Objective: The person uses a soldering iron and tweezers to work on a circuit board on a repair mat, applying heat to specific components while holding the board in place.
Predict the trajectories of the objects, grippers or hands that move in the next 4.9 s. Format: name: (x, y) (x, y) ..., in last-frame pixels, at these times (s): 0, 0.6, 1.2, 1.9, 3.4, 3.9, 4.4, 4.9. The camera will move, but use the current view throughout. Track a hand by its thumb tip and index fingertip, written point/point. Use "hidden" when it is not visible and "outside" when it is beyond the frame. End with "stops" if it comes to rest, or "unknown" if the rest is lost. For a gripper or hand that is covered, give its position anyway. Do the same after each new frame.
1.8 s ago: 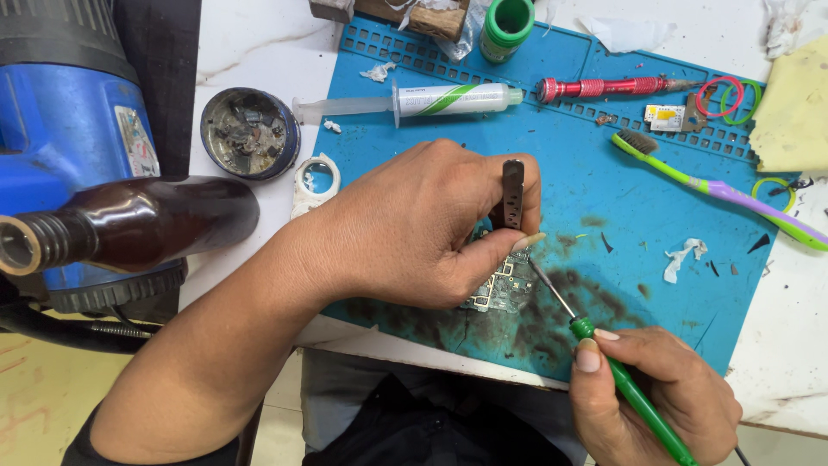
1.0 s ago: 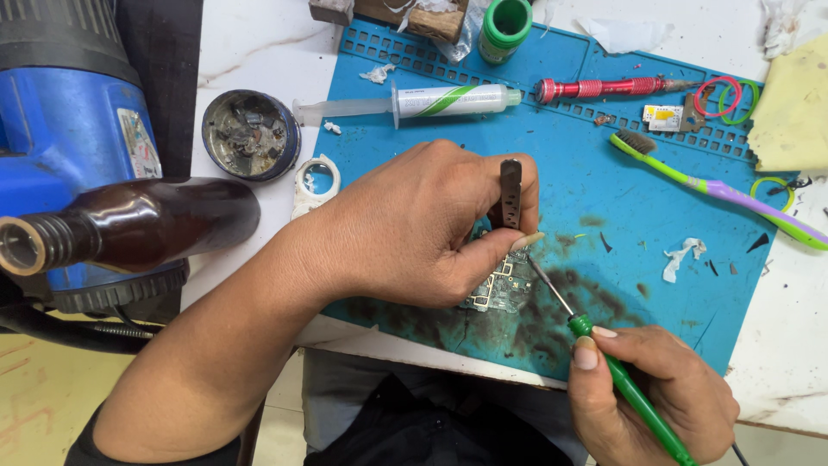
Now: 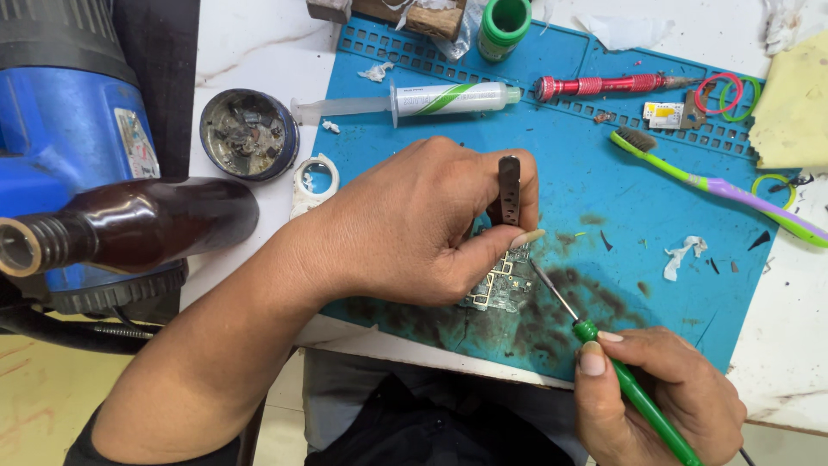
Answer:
green-handled soldering iron: (605, 359) (603, 360) (601, 361) (600, 360) (574, 293) (600, 285) (604, 313) (605, 291)
curved metal tweezers: (510, 205) (511, 207) (509, 209) (509, 210) (388, 83) (333, 83) (438, 116) (423, 150)
phone circuit board: (499, 277) (499, 277) (499, 277) (499, 277) (499, 277) (498, 272) (508, 283) (523, 268)
left hand: (508, 243)/(522, 224) (508, 246)/(522, 224) (508, 248)/(522, 225) (506, 247)/(519, 225) (458, 86)/(435, 80) (410, 77)/(382, 78) (500, 137)/(483, 139) (485, 181)/(469, 182)
right hand: (595, 343)/(620, 338) (592, 343)/(612, 337) (590, 342)/(610, 339) (588, 340)/(612, 338) (492, 304)/(573, 250) (514, 293)/(588, 248) (557, 338)/(587, 284) (587, 289)/(586, 264)

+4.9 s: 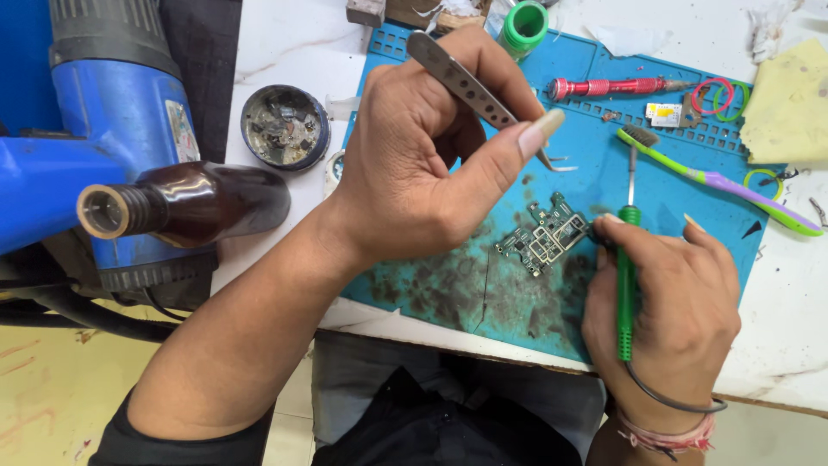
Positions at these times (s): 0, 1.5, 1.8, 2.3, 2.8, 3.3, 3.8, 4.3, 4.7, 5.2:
green-handled soldering iron: (627, 251) (614, 321) (602, 344) (585, 350) (589, 359) (585, 358) stops
curved metal tweezers: (486, 106) (431, 297) stops
phone circuit board: (551, 236) (522, 256) stops
left hand: (541, 131)/(525, 133) (458, 291)/(457, 279) stops
right hand: (609, 253)/(611, 226) (595, 316)/(616, 299) (585, 338)/(607, 317) (575, 338)/(594, 323) (574, 354)/(587, 341) (574, 350)/(591, 339) (573, 350)/(587, 341) (573, 344)/(592, 332) stops

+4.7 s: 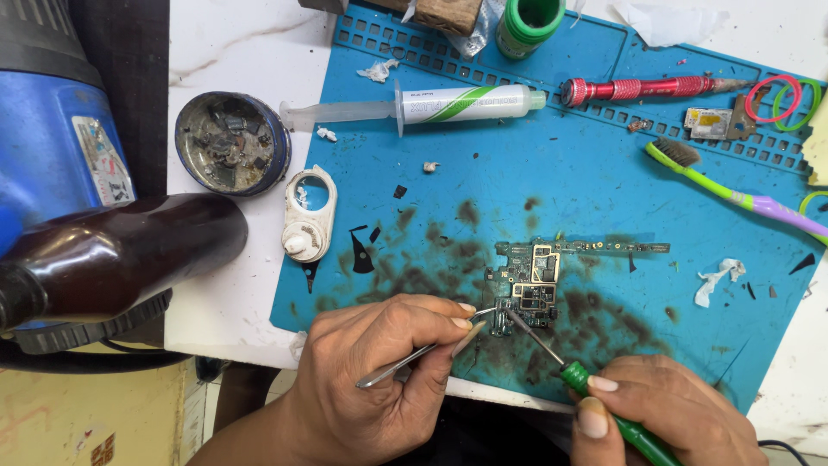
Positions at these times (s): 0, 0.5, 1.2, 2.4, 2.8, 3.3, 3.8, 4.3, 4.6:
green-handled soldering iron: (602, 401) (598, 399) (599, 399) (617, 407) (612, 415) stops
right hand: (587, 385)/(604, 379) (587, 385)/(610, 376) (585, 384)/(605, 374) (602, 389)/(622, 382) stops

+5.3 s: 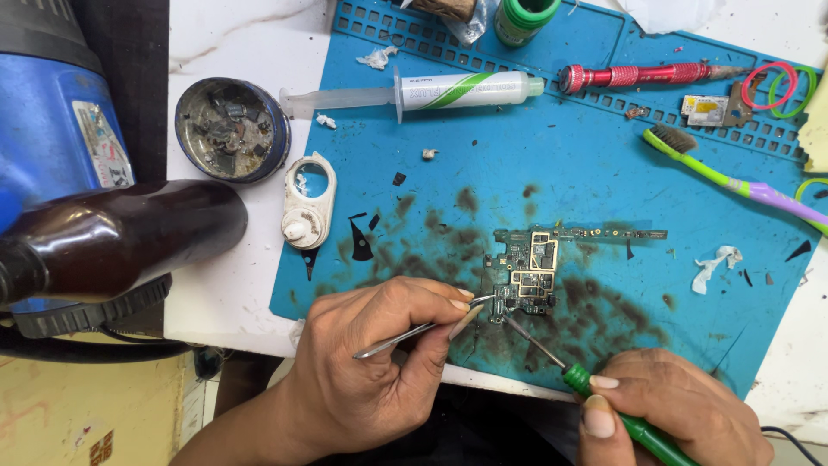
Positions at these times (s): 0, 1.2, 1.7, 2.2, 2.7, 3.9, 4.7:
green-handled soldering iron: (603, 401) (605, 392) (597, 388) stops

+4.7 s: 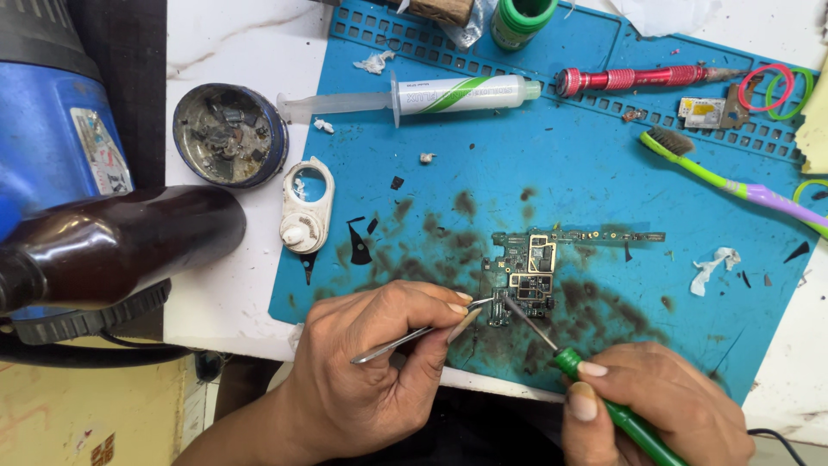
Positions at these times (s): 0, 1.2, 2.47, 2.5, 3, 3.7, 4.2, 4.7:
green-handled soldering iron: (594, 387) (597, 394) (592, 391) (592, 390) (591, 393) (635, 366) (601, 319) (572, 321)
curved metal tweezers: (423, 330) (423, 332) (423, 332) (423, 332) (422, 332) (424, 332) (408, 326) (406, 332)
phone circuit board: (530, 268) (530, 268) (530, 268) (530, 268) (530, 268) (530, 268) (513, 274) (486, 292)
left hand: (457, 324)/(449, 314) (457, 326)/(450, 314) (454, 328)/(450, 315) (454, 328)/(450, 315) (454, 327)/(450, 314) (456, 328)/(449, 316) (443, 331)/(432, 310) (449, 335)/(438, 312)
right hand: (587, 368)/(612, 362) (587, 371)/(610, 367) (584, 371)/(609, 365) (583, 371)/(609, 365) (582, 371)/(608, 366) (582, 354)/(615, 335) (523, 335)/(577, 282) (545, 323)/(550, 285)

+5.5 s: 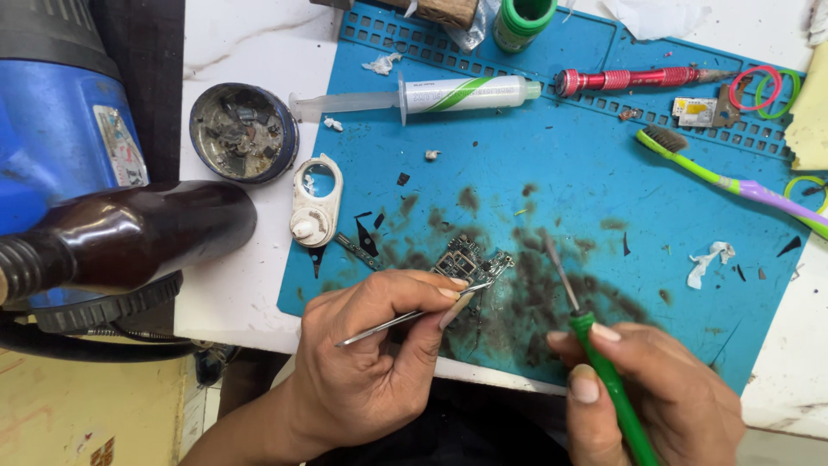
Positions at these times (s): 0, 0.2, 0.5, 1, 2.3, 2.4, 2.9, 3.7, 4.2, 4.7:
green-handled soldering iron: (598, 355) (590, 370) (574, 389) (569, 385) stops
right hand: (582, 352)/(610, 324) (579, 360)/(600, 344) (555, 366)/(580, 360) (548, 360)/(577, 357) (548, 359)/(573, 360) stops

